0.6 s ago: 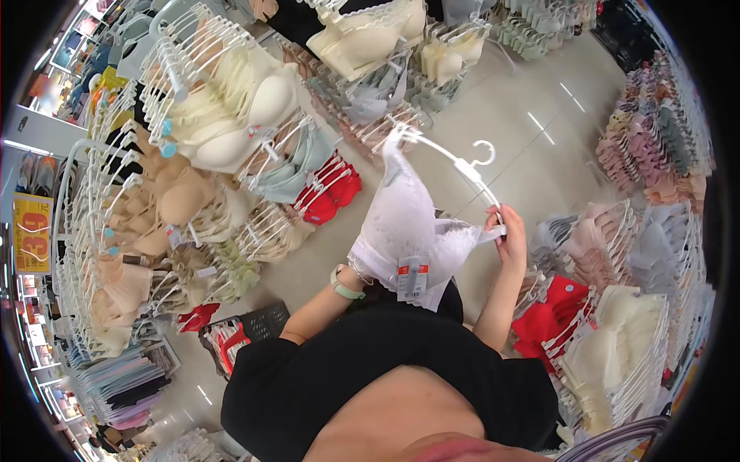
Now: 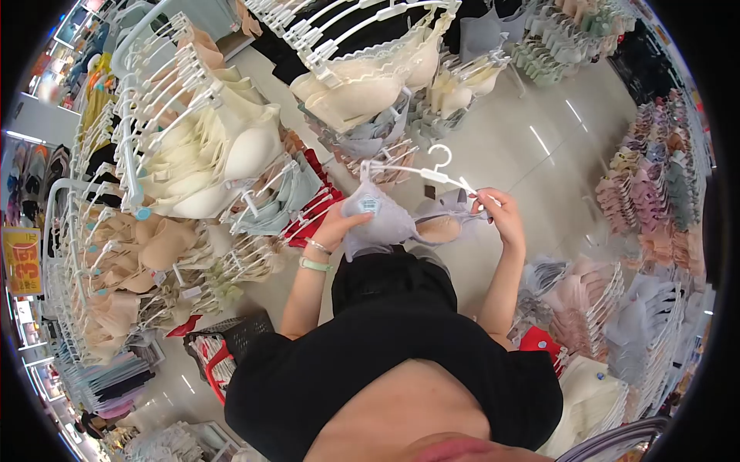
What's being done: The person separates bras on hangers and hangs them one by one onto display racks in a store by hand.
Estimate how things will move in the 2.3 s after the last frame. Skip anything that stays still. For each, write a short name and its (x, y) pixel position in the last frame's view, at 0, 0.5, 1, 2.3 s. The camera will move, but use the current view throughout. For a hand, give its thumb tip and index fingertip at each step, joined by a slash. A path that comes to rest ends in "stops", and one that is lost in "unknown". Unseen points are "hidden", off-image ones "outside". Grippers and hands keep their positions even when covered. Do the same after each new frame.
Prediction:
lavender bra on white hanger: (407, 216) (403, 148) (405, 123) (410, 60)
left hand: (367, 215)/(368, 199) (378, 189)/(377, 182) (371, 153)/(368, 157) (397, 176)/(387, 177)
right hand: (483, 192)/(474, 198) (446, 127)/(447, 129) (425, 109)/(425, 105) (478, 102)/(452, 82)

